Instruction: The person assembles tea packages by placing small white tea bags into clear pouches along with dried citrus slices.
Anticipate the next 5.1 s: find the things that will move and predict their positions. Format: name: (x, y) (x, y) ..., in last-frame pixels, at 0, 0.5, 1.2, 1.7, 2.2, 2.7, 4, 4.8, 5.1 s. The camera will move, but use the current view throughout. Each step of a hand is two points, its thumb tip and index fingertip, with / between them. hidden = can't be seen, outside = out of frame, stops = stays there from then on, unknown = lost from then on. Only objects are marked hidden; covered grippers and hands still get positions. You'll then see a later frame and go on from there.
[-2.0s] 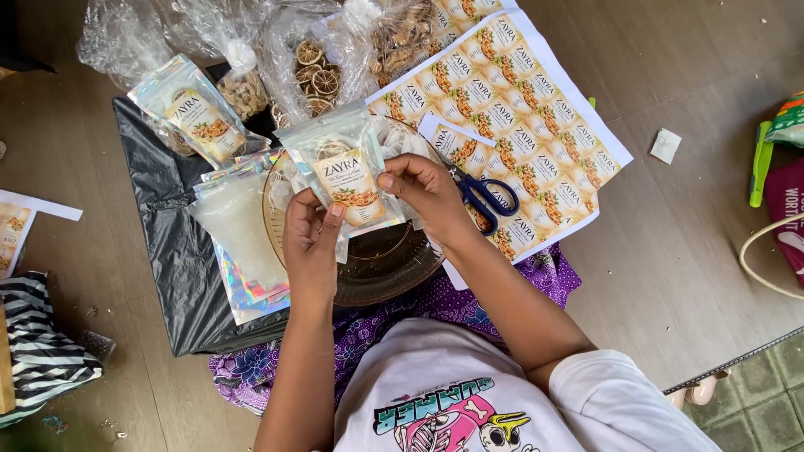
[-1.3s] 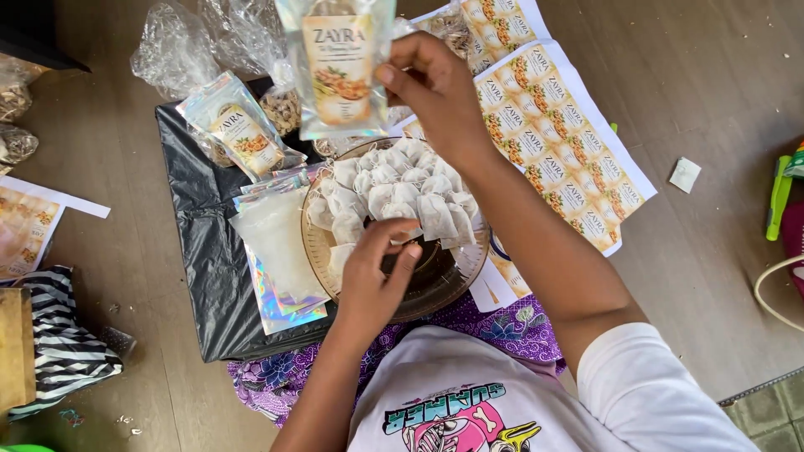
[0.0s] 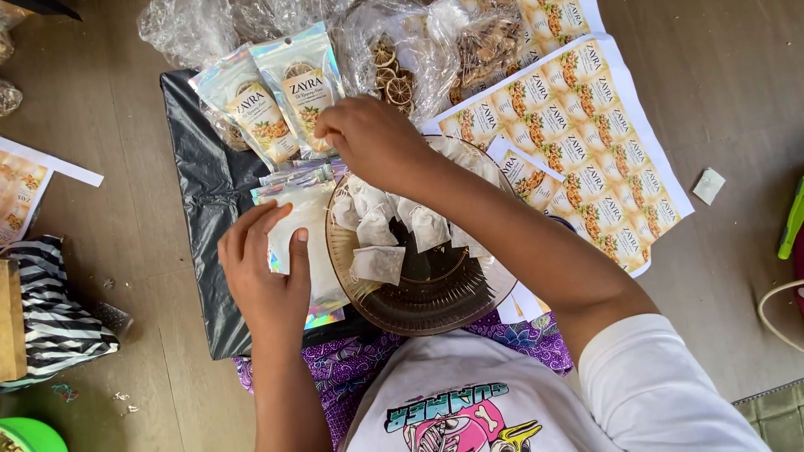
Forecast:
left hand: (300, 225)/(290, 206) (314, 236)/(255, 201) (292, 181)/(277, 165) (293, 183)/(271, 165) (253, 201)/(231, 169) (317, 254)/(269, 214) (442, 314)/(419, 287) (442, 311)/(442, 292) (444, 313)/(447, 290)
right hand: (336, 138)/(327, 137) (324, 169)/(338, 173) (321, 185)/(320, 178) (309, 200)/(312, 183) (344, 176)/(323, 166) (431, 280)/(421, 257) (448, 291)/(440, 271) (458, 192)/(458, 186) (537, 197)/(540, 191)

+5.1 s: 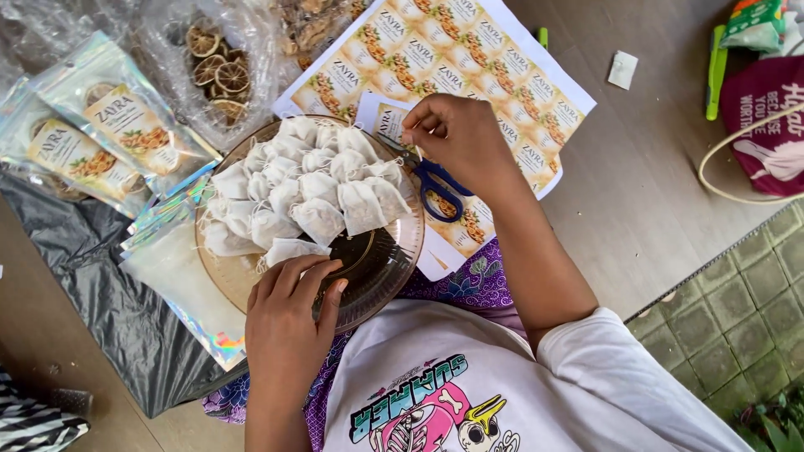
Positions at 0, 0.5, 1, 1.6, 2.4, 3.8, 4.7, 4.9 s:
small clear dotted plastic bag: hidden hidden hidden hidden (297, 239) (285, 258) (228, 226) (243, 227)
left hand: (340, 288)/(335, 264) (339, 287)/(337, 260) (166, 309)/(159, 311) (158, 309)/(154, 319) (290, 252)/(283, 242) (332, 278)/(271, 237) (243, 254)/(241, 259) (251, 254)/(249, 260)
right hand: (407, 139)/(408, 131) (411, 143)/(400, 131) (280, 291)/(271, 279) (278, 289)/(272, 278) (298, 216)/(298, 212) (298, 229)/(290, 240) (287, 274)/(279, 244) (298, 281)/(296, 248)

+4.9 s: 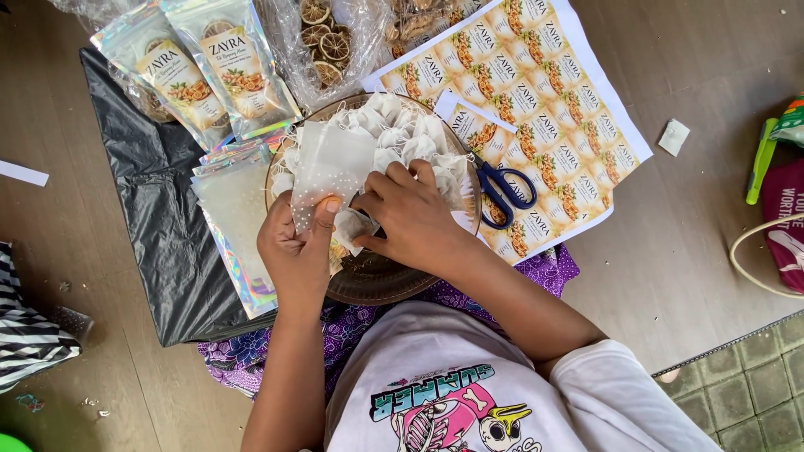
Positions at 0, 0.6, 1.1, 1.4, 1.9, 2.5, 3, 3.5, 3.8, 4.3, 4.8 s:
small clear dotted plastic bag: (330, 173) (326, 169) (349, 164) (354, 173) (363, 181) (358, 179) (360, 182) (353, 190) stops
small white tea bag: (354, 229) (360, 244) (412, 129) (388, 146) (366, 176) (363, 185) (368, 199) (362, 208) (359, 209) stops
left hand: (332, 198)/(327, 205) (331, 197)/(329, 199) (341, 200)/(341, 194) (348, 198)/(348, 196) (351, 203)/(348, 188) (350, 200)/(345, 183) (355, 202)/(349, 179) (328, 193)/(341, 198) (326, 189)/(342, 190) (313, 185)/(331, 195) (341, 200)/(335, 177)
right hand: (356, 241)/(363, 209) (365, 258)/(370, 234) (395, 155)/(415, 131) (379, 161)/(412, 129) (367, 168)/(371, 161) (354, 190)/(350, 165) (356, 185)/(356, 195) (351, 193)/(355, 185) (344, 200)/(357, 200) (341, 201)/(351, 180) (350, 188)/(366, 193)

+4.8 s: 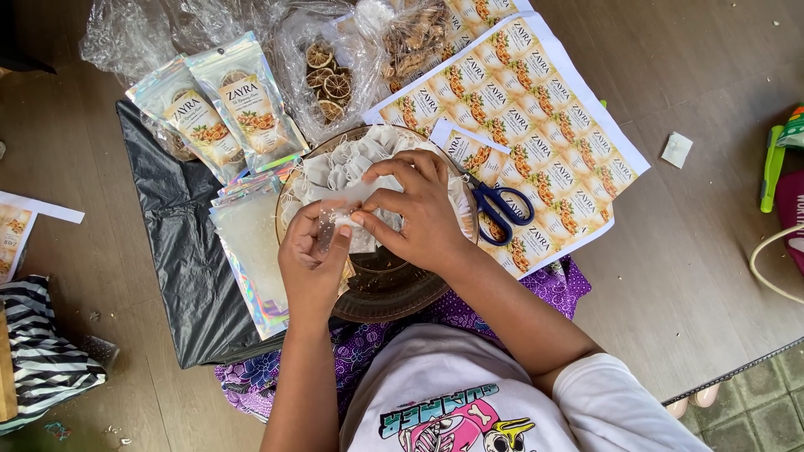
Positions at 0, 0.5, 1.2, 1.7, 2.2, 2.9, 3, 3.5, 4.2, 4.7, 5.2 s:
small clear dotted plastic bag: (350, 215) (352, 212) (354, 195) (354, 195) (357, 207) (355, 209) (354, 207) (347, 207) (356, 206) stops
small white tea bag: (357, 231) (357, 228) (358, 217) (366, 215) (365, 226) (360, 218) (359, 216) (354, 223) (361, 218) stops
dried citrus slice: hidden hidden hidden hidden hidden hidden hidden (335, 130) (362, 175) (361, 185) (359, 199)
left hand: (346, 222)/(340, 202) (350, 225)/(331, 197) (354, 220)/(341, 184) (354, 217)/(355, 194) (338, 213)/(357, 217) (338, 217)/(354, 208) (337, 215)/(353, 206) (333, 205)/(352, 198) (336, 205)/(349, 194) (337, 205)/(348, 187) (330, 213)/(340, 190)
right hand: (353, 211)/(368, 215) (351, 214)/(362, 207) (362, 197)/(366, 201) (356, 209)/(363, 202) (362, 198)/(347, 179) (334, 85)/(336, 84) (332, 80)/(333, 77) (358, 140)/(342, 133) (377, 169)/(377, 158) (375, 174)/(369, 166) (361, 183)/(355, 186)

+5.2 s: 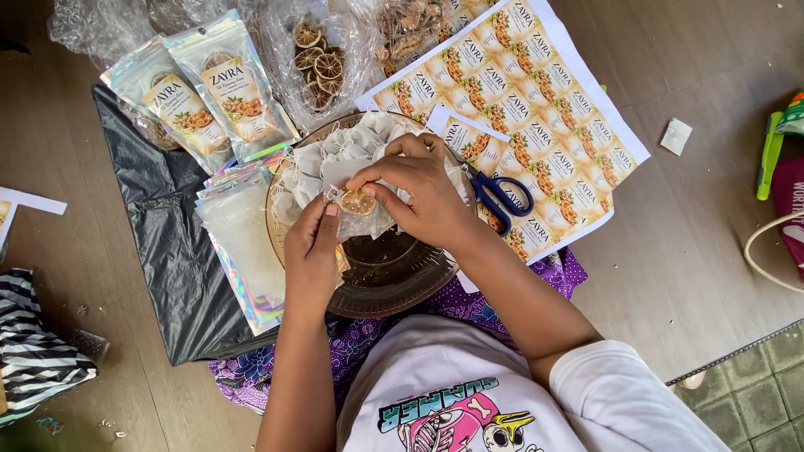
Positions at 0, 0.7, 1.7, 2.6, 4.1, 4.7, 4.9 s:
small clear dotted plastic bag: (353, 201) (352, 197) (353, 194) (368, 216) (341, 239) (334, 235) (334, 235)
small white tea bag: (361, 221) (358, 221) (358, 223) (372, 237) (351, 251) (345, 248) (344, 247)
dried citrus slice: (357, 201) (353, 203) hidden (366, 229) (342, 246) (334, 243) (333, 244)
left hand: (327, 213)/(337, 188) (338, 227)/(340, 181) (345, 213)/(340, 175) (337, 209)/(363, 213) (310, 221)/(324, 255) (300, 219)/(312, 251) (297, 222)/(312, 252)
right hand: (359, 183)/(353, 187) (344, 217)/(348, 189) (349, 200)/(344, 192) (351, 199)/(360, 159) (438, 123)/(422, 130) (471, 175)/(463, 167) (469, 175)/(458, 169)

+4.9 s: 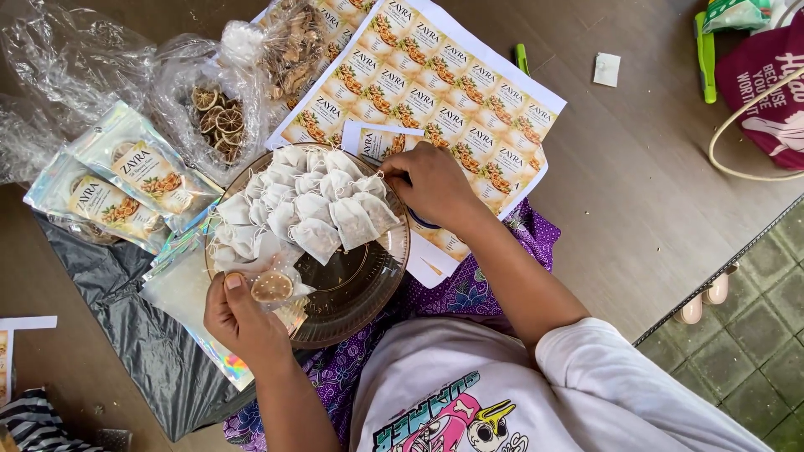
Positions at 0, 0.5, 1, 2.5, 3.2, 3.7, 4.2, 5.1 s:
small clear dotted plastic bag: (270, 279) (266, 276) (268, 268) (282, 259) (280, 279) (266, 270) (254, 258) (264, 263)
small white tea bag: (284, 288) (279, 284) (280, 273) (292, 268) (289, 289) (279, 275) (263, 264) (272, 270)
dried citrus slice: (271, 288) (268, 283) (269, 272) (284, 262) (277, 277) (269, 268) (261, 257) (270, 262)
left hand: (227, 278)/(253, 301) (233, 269)/(261, 297) (225, 266)/(256, 254) (250, 268)/(230, 250) (232, 289)/(239, 288) (249, 265)/(232, 267) (245, 258)/(258, 255) (215, 269)/(256, 258)
right hand: (394, 181)/(383, 178) (361, 183)/(352, 173) (278, 250)/(278, 237) (295, 231)/(287, 220) (288, 226)/(289, 234) (278, 231)/(281, 242) (276, 245)/(266, 209) (283, 235)/(291, 241)

